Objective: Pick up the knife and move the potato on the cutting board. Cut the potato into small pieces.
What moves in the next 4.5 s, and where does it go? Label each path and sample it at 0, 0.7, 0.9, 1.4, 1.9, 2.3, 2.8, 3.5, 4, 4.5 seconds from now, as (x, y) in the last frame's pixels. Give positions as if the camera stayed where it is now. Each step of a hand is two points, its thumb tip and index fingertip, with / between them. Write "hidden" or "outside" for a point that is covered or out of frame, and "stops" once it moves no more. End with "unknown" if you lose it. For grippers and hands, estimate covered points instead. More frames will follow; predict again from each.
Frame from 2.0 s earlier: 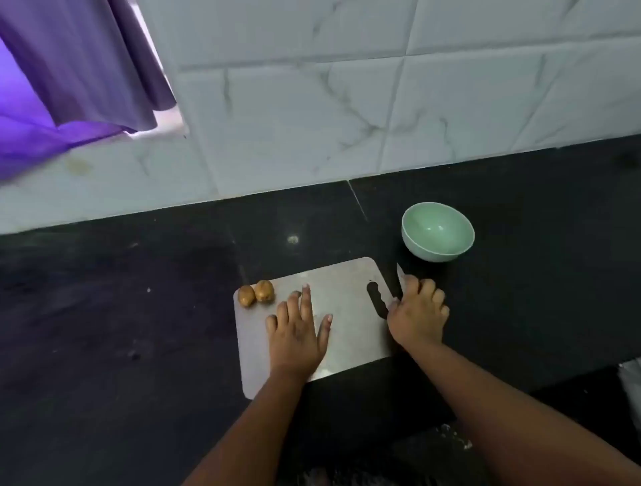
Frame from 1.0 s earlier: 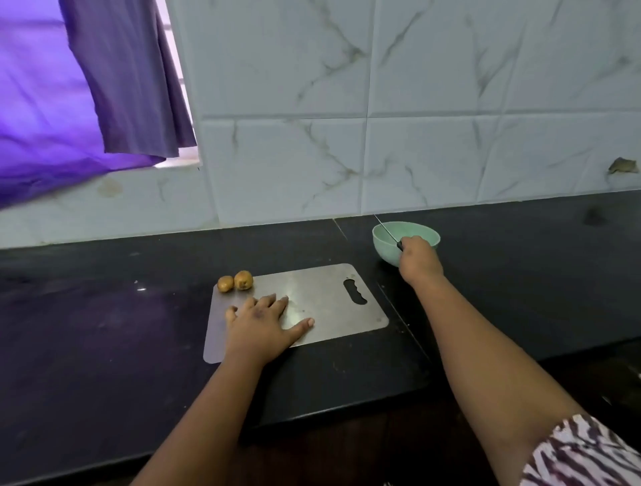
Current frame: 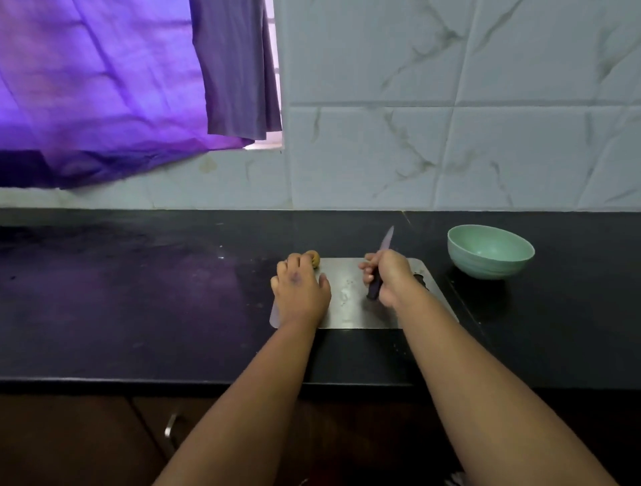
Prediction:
small knife with black handle: (381, 263) (364, 236) (364, 239) (362, 236) (376, 278) (360, 283) (350, 275) (356, 292) (374, 306) (370, 293)
small brown potato: (312, 259) (312, 258) (311, 260) (321, 254) (351, 278) (349, 278) (346, 276) (353, 278) (345, 276) (340, 277)
left hand: (321, 272)/(310, 261) (316, 254)/(315, 226) (313, 251)/(307, 226) (331, 256)/(323, 242) (352, 282)/(347, 262) (351, 284)/(347, 268) (346, 280)/(345, 270) (344, 284)/(342, 269) (349, 279)/(347, 267) (340, 274)/(332, 261)
right hand: (374, 270)/(365, 261) (365, 242)/(363, 247) (365, 246)/(362, 250) (362, 241)/(363, 241) (380, 280)/(376, 267) (366, 287)/(362, 272) (357, 281)/(348, 283) (363, 301)/(362, 301) (390, 308)/(380, 309) (377, 299)/(372, 291)

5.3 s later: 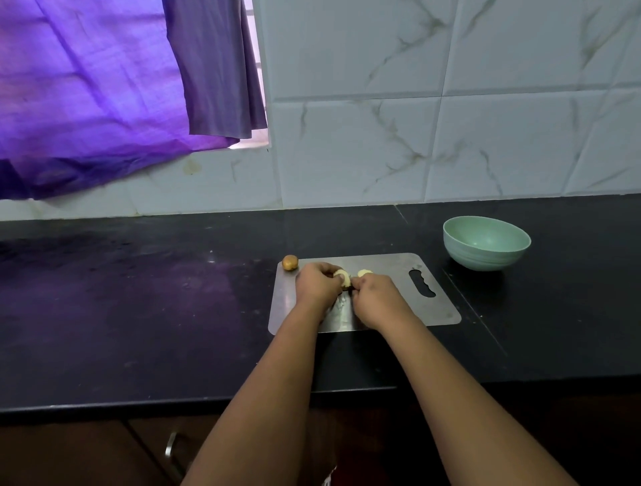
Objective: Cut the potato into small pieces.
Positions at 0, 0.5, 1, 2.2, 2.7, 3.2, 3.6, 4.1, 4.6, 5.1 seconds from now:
small knife with black handle: (351, 289) (371, 310) (349, 284) (345, 284) (350, 299) (345, 288) (338, 281) (350, 302) (350, 285) (335, 285)
left hand: (337, 276)/(341, 270) (332, 277)/(333, 267) (331, 277)/(335, 270) (331, 278)/(333, 270) (330, 280)/(334, 273) (328, 279)/(335, 274) (330, 278)/(334, 274) (328, 277)/(332, 269) (321, 279)/(327, 277) (322, 279)/(331, 282)
right hand: (360, 289)/(349, 286) (383, 313)/(368, 311) (359, 292)/(348, 286) (356, 292)/(346, 281) (358, 306)/(352, 309) (353, 296)/(343, 287) (346, 294)/(344, 284) (364, 318)/(355, 314) (357, 290)/(349, 277) (347, 296)/(339, 293)

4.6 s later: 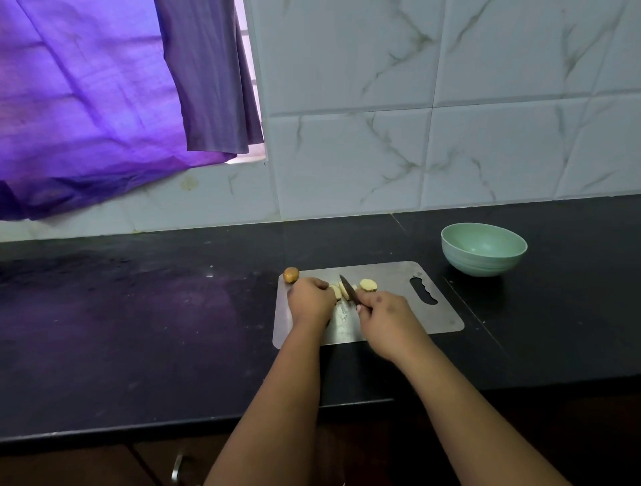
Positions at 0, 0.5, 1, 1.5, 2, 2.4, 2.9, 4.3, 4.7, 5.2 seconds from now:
small knife with black handle: (354, 296) (337, 296) (359, 317) (359, 305) (352, 301) (343, 301) (357, 296) (336, 307) (349, 317) (334, 306)
left hand: (323, 291)/(329, 288) (325, 290)/(333, 293) (328, 288)/(331, 284) (330, 299)/(334, 281) (328, 293)/(329, 284) (328, 293)/(333, 290) (325, 294)/(325, 290) (314, 293)/(322, 293) stops
right hand: (361, 301)/(352, 288) (350, 307)/(342, 304) (374, 321)/(367, 317) (368, 312)/(358, 299) (361, 306)/(349, 290) (357, 314)/(348, 314) (369, 303)/(357, 294) (349, 318)/(340, 316) (359, 316)/(358, 309) (348, 318)/(333, 313)

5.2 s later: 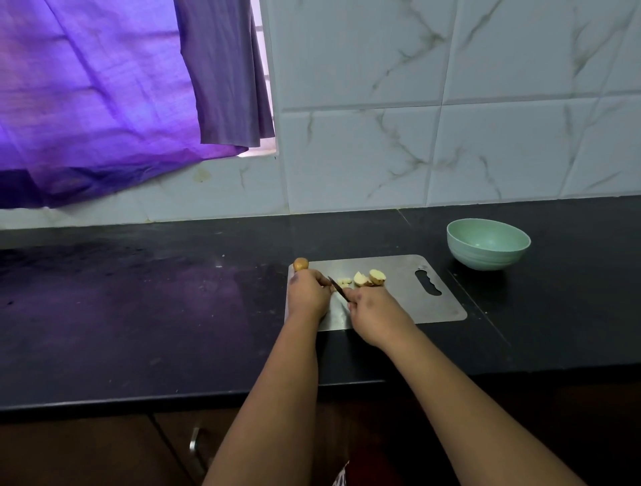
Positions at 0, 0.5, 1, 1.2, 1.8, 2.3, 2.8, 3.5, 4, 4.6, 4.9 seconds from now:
small knife with black handle: (343, 294) (365, 301) (365, 262) (364, 266) (386, 259) (387, 260) (385, 260) (363, 295) (350, 291) (382, 291) (380, 292)
small brown potato: (339, 285) (341, 284) (346, 282) (350, 283) (366, 281) (364, 282) (360, 273) (347, 289) stops
left hand: (323, 282)/(326, 282) (323, 284)/(325, 286) (361, 289)/(345, 270) (354, 280)/(353, 274) (343, 270)/(336, 268) (371, 280)/(363, 274) (362, 268)/(356, 270) (335, 284)/(337, 283) (333, 283)/(330, 282) (349, 279)/(340, 280) (347, 290)/(347, 276)
right hand: (356, 305)/(342, 301) (370, 295)/(375, 299) (371, 271)/(365, 253) (370, 274)/(365, 255) (390, 266)/(389, 248) (392, 267)/(390, 249) (389, 268)/(388, 251) (372, 296)/(362, 289) (363, 304)/(355, 304) (393, 291)/(385, 293) (390, 296)/(377, 283)

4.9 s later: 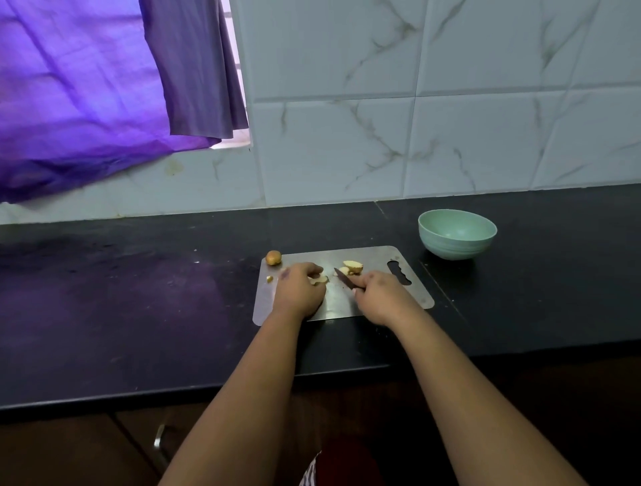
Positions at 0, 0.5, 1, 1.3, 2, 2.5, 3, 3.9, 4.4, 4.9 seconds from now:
small knife with black handle: (349, 283) (333, 285) (334, 288) (343, 286) (332, 290) (327, 284) (322, 289) (352, 247) (364, 247) (372, 250)
small brown potato: (320, 280) (320, 282) (320, 281) (318, 277) (322, 279) (316, 282) (318, 280) (346, 272) stops
left hand: (318, 281)/(319, 268) (316, 278)/(316, 273) (315, 279)/(314, 276) (318, 282)/(313, 268) (314, 279)/(313, 275) (306, 279)/(308, 276) (306, 281)/(309, 278) (326, 268)/(323, 262) (284, 282)/(295, 269) (314, 274)/(317, 270)
right hand: (358, 286)/(346, 274) (342, 290)/(331, 282) (353, 293)/(344, 289) (352, 287)/(341, 277) (352, 295)/(342, 295) (336, 286)/(322, 286) (341, 298)/(335, 297) (357, 257)/(356, 237) (370, 257)/(371, 238) (377, 257)/(378, 239)

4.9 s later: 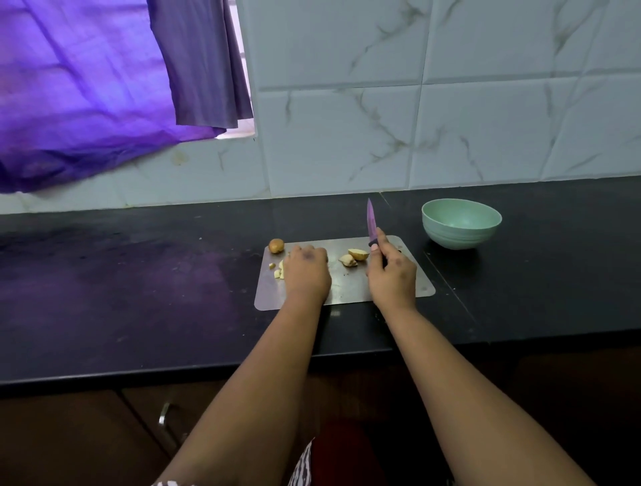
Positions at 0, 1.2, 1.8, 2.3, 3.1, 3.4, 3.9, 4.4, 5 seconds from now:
small knife with black handle: (373, 236) (366, 239) (360, 235) (360, 261) (335, 278) (332, 276) (327, 271) (357, 277) (335, 272)
small brown potato: (349, 260) (336, 255) (321, 266) (326, 271) stops
left hand: (315, 262)/(319, 258) (330, 250)/(330, 252) (310, 262)/(312, 270) (312, 264)/(319, 259) (322, 264)/(323, 268) (317, 264)/(321, 272) (318, 264)/(321, 272) (330, 266)/(324, 263) (320, 264)/(325, 260)
right hand: (378, 244)/(379, 226) (370, 246)/(372, 228) (365, 244)/(366, 225) (363, 266)/(364, 248) (344, 279)/(333, 272) (341, 284)/(328, 277) (341, 286)/(331, 290) (368, 279)/(351, 279) (344, 288)/(336, 290)

